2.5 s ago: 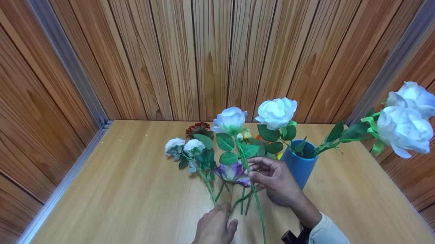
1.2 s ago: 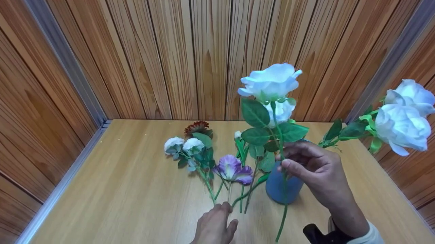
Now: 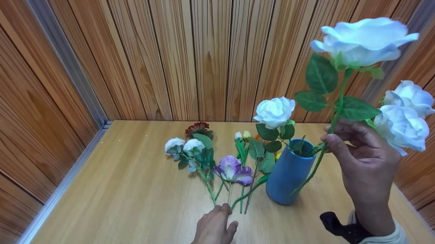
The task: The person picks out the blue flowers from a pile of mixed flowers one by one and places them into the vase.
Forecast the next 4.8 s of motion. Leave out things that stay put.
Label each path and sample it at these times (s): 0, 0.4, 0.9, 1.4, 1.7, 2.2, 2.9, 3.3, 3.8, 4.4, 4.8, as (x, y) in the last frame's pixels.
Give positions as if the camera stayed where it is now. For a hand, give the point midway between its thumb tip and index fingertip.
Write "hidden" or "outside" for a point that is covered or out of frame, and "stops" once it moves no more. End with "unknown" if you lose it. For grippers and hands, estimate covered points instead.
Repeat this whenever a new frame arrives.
pale blue rose with leafy stem: (342, 91) (373, 83) (407, 79) (421, 80) (414, 80) (400, 79) (373, 84) (365, 89) (355, 96) (345, 102) (343, 104)
right hand: (337, 131) (361, 120) (383, 113) (394, 110) (387, 110) (373, 110) (355, 117) (348, 118) (338, 123) (330, 128) (328, 130)

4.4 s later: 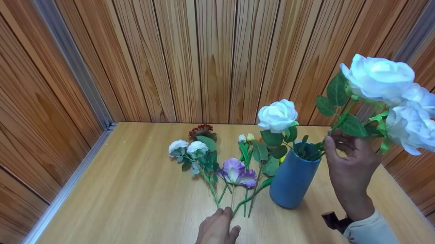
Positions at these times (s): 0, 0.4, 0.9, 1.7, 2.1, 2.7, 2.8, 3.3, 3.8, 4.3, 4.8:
pale blue rose with leafy stem: (351, 106) (348, 108) (342, 115) (332, 121) (327, 126) (325, 129) (324, 130) (323, 133) (318, 149) stops
right hand: (335, 132) (333, 133) (329, 137) (322, 144) (319, 147) (316, 151) (316, 152) (317, 154) (320, 158) (320, 162) (316, 172)

